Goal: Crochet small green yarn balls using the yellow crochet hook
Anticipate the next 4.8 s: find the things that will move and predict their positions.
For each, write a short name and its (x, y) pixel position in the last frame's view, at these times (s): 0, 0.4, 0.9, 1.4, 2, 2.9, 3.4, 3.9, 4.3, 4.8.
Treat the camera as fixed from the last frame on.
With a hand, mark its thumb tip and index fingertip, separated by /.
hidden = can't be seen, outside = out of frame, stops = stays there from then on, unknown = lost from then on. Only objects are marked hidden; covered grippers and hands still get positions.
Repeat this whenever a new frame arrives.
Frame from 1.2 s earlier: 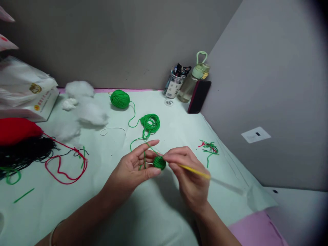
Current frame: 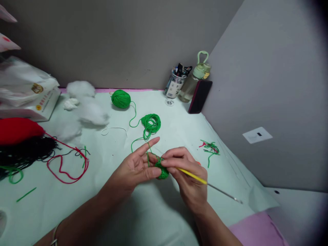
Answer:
yellow crochet hook: (193, 176) (187, 182) (194, 168) (190, 156) (194, 160) (197, 164) (193, 157) (197, 159) (195, 154) (187, 150)
small green crocheted ball: (162, 171) (160, 166) (163, 172) (159, 174) (160, 169) (160, 170) (163, 176) (162, 170) (157, 166) (160, 173)
left hand: (163, 169)/(158, 138) (166, 164)/(154, 139) (164, 169)/(158, 141) (160, 167)/(157, 140) (166, 172)/(154, 133) (165, 174)/(152, 130) (170, 177)/(159, 137) (170, 174)/(157, 134) (163, 170)/(156, 137) (164, 176)/(160, 138)
right hand: (167, 164)/(161, 163) (168, 163)/(159, 158) (169, 161)/(166, 159) (180, 157)/(175, 156) (177, 159)/(170, 158) (177, 163)/(174, 163) (176, 160)/(172, 161) (177, 161)/(174, 159) (182, 154)/(177, 156) (181, 150)/(177, 153)

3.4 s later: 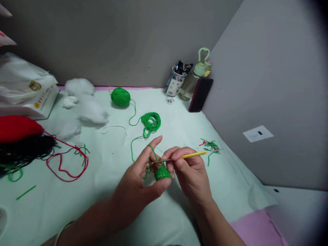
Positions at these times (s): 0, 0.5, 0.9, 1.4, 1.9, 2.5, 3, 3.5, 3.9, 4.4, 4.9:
yellow crochet hook: (194, 155) (197, 157) (195, 152) (187, 148) (192, 155) (211, 201) outside outside outside (211, 237) outside
small green crocheted ball: (162, 174) (162, 169) (157, 165) (160, 171) (160, 170) (171, 188) outside outside outside (164, 222) (152, 224)
left hand: (170, 176)/(159, 136) (169, 173)/(157, 133) (162, 168)/(156, 136) (164, 174)/(160, 136) (166, 173)/(155, 134) (191, 198)/(160, 123) outside/(167, 183) outside/(169, 192) outside/(161, 182) (175, 231)/(169, 189) (161, 225)/(160, 189)
right hand: (176, 159)/(172, 159) (177, 160)/(174, 158) (182, 153)/(177, 154) (181, 148)/(177, 152) (176, 158)/(171, 159) (177, 187)/(172, 180) outside outside outside (189, 241)/(182, 218) outside/(173, 238)

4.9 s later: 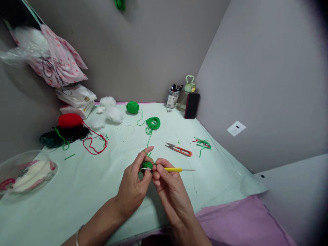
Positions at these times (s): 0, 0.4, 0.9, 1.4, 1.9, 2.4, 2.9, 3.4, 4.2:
yellow crochet hook: (173, 169) (178, 176) (219, 180) (196, 188) (188, 187) (185, 181) (183, 187) (187, 189) (196, 198)
small green crocheted ball: (147, 167) (157, 174) (205, 180) (177, 196) (169, 180) (167, 173) (165, 177) (163, 176) (167, 178)
loose coil of green yarn: (153, 124) (153, 124) (153, 123) (145, 127) stops
left hand: (152, 166)/(153, 149) (160, 166)/(152, 145) (126, 139)/(129, 142) (124, 134)/(123, 151) (134, 171)/(152, 182) (159, 178)/(168, 156) (163, 181)/(164, 151) (166, 181)/(156, 148) (167, 184)/(156, 148)
right hand: (158, 164)/(156, 162) (161, 169)/(154, 167) (212, 175)/(200, 169) (187, 197)/(172, 188) (169, 183)/(162, 168) (166, 174)/(163, 164) (172, 177)/(163, 163) (170, 177)/(167, 172) (179, 181)/(172, 179)

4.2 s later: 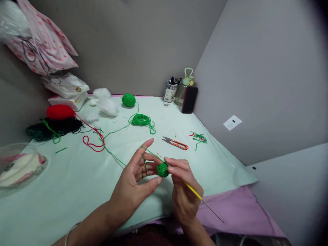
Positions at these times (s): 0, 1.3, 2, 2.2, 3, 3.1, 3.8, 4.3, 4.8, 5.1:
yellow crochet hook: (192, 189) (195, 161) (200, 206) (177, 206) (200, 170) (199, 170) (204, 173) (199, 175) (202, 171) (202, 176)
small green crocheted ball: (163, 170) (161, 171) (159, 172) (162, 172) (155, 173) (156, 174) (162, 176) (162, 178) (158, 177) (157, 176)
left hand: (163, 176)/(152, 141) (166, 177)/(158, 142) (165, 172)/(153, 142) (164, 169)/(156, 145) (161, 174)/(161, 147) (160, 174)/(159, 147) (161, 167)/(168, 154) (170, 187)/(167, 154) (166, 184)/(168, 156) (163, 181)/(168, 157)
right hand: (175, 173)/(168, 171) (188, 161)/(179, 164) (173, 182)/(163, 175) (166, 182)/(158, 180) (190, 169)/(181, 169) (191, 167)/(182, 169) (194, 168)/(186, 167) (182, 174)/(175, 173) (188, 174)/(178, 174) (185, 176)/(175, 176)

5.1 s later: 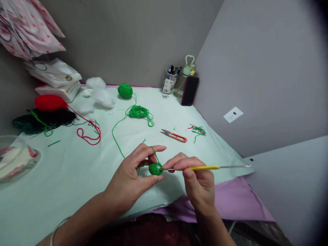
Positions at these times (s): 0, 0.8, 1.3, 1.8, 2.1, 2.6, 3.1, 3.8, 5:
yellow crochet hook: (202, 168) (206, 184) (177, 207) (202, 200) (208, 179) (205, 170) (202, 176) (200, 171) (206, 170)
small green crocheted ball: (155, 169) (156, 168) (158, 169) (161, 175) (153, 171) (155, 177) (163, 176) (162, 176) (158, 171)
left hand: (161, 173)/(166, 149) (165, 170)/(164, 153) (164, 170)/(165, 152) (169, 180)/(167, 150) (163, 175)/(160, 146) (158, 165)/(165, 152) (169, 181)/(170, 158) (165, 173)/(169, 159) (160, 166)/(162, 165)
right hand: (184, 168)/(174, 169) (183, 176)/(172, 171) (165, 178)/(155, 176) (176, 182)/(170, 176) (187, 173)/(179, 170) (190, 170)/(183, 169) (180, 168)/(175, 167) (179, 162)/(173, 162) (189, 164)/(182, 164)

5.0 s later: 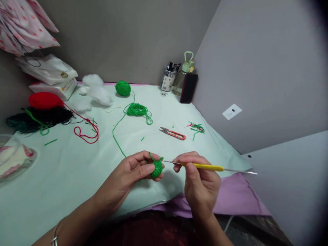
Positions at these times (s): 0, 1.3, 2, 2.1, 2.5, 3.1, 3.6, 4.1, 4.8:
yellow crochet hook: (204, 167) (197, 192) (192, 180) (193, 176) (193, 171) (195, 160) (199, 167) (201, 172) (186, 228)
left hand: (158, 164)/(160, 162) (165, 176)/(165, 151) (168, 183)/(154, 134) (167, 182)/(156, 137) (163, 178)/(156, 139) (158, 175)/(152, 136) (157, 175)/(151, 136) (157, 175)/(154, 140) (158, 171)/(154, 143)
right hand: (187, 161)/(180, 162) (172, 172)/(169, 165) (165, 173)/(160, 171) (168, 170)/(165, 170) (169, 169)/(168, 168) (181, 162)/(175, 163) (181, 169)/(174, 168) (179, 173)/(171, 173) (163, 182)/(151, 181)

